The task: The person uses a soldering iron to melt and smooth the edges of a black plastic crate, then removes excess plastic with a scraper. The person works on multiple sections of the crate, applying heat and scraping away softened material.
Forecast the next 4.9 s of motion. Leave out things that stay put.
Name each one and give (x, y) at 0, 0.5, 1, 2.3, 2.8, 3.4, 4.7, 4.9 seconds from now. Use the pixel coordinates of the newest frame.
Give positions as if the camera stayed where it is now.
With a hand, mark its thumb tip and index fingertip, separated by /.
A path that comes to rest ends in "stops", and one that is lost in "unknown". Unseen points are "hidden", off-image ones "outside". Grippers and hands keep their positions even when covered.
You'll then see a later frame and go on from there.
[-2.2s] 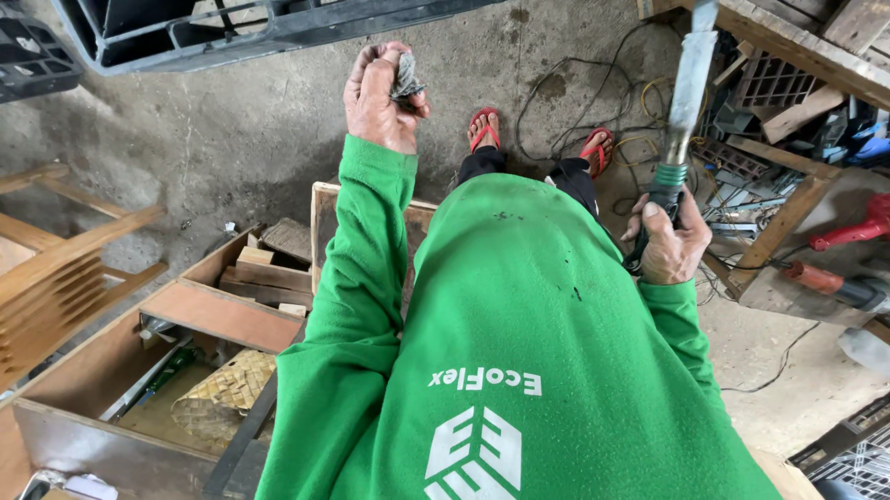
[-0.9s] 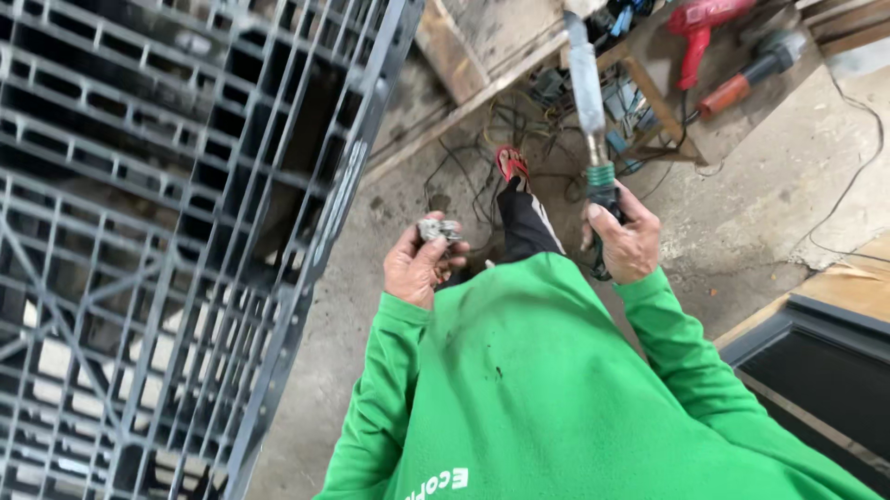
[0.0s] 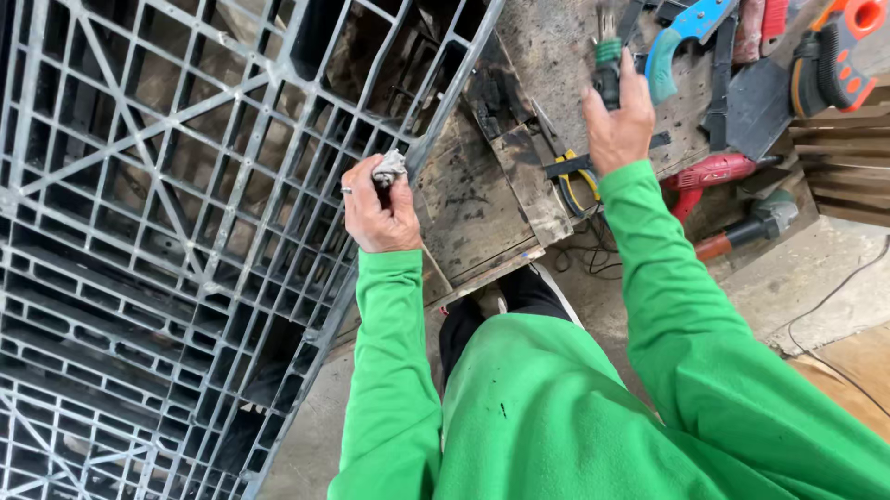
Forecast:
soldering iron with green and black handle: (606, 53) (586, 44) (586, 44) hidden hidden hidden hidden hidden
crumpled grey rag: (389, 168) (396, 169) (504, 153) hidden hidden hidden hidden hidden
long black plastic strip: (720, 81) (720, 81) (720, 81) (343, 393) (331, 447) (350, 378) (278, 458) (279, 452)
left hand: (398, 176)/(376, 161) (410, 174)/(389, 158) (494, 161)/(494, 143) (330, 446)/(338, 424) (289, 490)/(275, 485) (279, 438)/(254, 439) (273, 461)/(260, 467) (280, 460)/(265, 468)
right hand: (583, 88)/(620, 43) (609, 17)/outside outside (360, 430)/(364, 427) (344, 454)/(339, 446) (358, 402)/(355, 396) (305, 424)/(304, 423) (304, 412)/(300, 412)

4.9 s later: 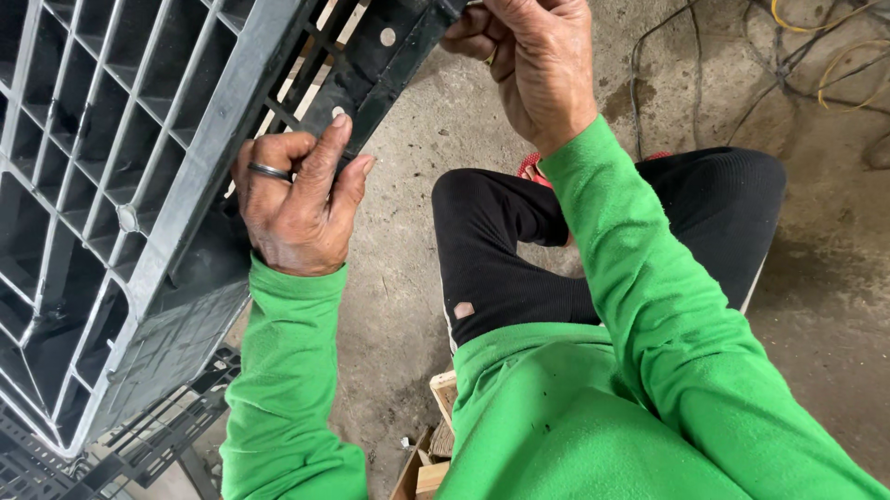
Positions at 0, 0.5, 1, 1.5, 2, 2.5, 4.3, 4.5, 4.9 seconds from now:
long black plastic strip: (396, 76) (390, 77) (385, 79) (386, 87) (384, 81) (359, 101) hidden hidden (342, 187)
left hand: (374, 164)/(343, 115) (362, 154)/(336, 110) (360, 157)/(333, 114) (343, 158)/(326, 136) (365, 156)/(335, 111) (350, 159)/(324, 126) (408, 146)/(407, 118) (366, 176)/(363, 151) (333, 174)/(320, 158)
right hand: outside outside/(484, 5) outside/(474, 4) stops

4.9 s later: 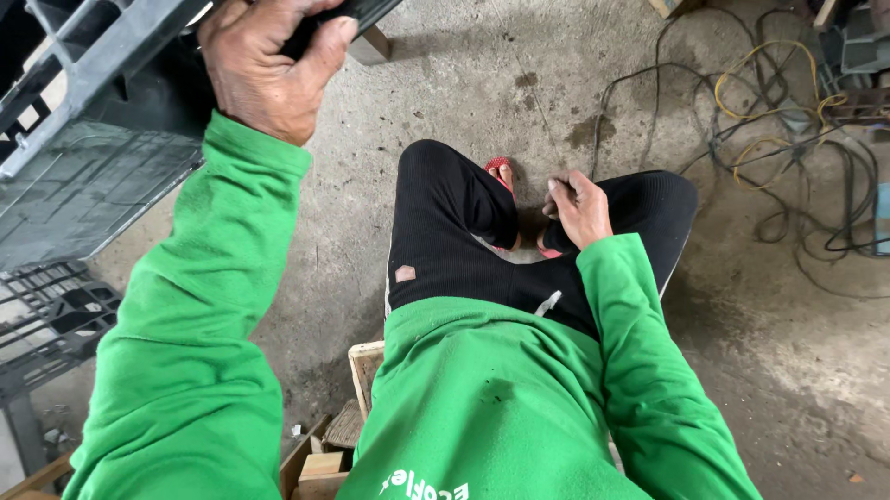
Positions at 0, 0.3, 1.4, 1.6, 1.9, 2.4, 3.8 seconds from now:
long black plastic strip: (364, 12) (362, 18) outside outside outside outside outside
left hand: (341, 31)/(336, 2) (348, 25)/(342, 15) (369, 51)/(391, 7) (369, 49)/(389, 8) (373, 45)/(384, 13) (547, 80)/(550, 50) outside
right hand: (557, 183)/(553, 181) (567, 183)/(564, 184) (562, 184)/(559, 183) (563, 184)/(560, 183) (565, 184)/(561, 184) (707, 50)/(669, 27) outside

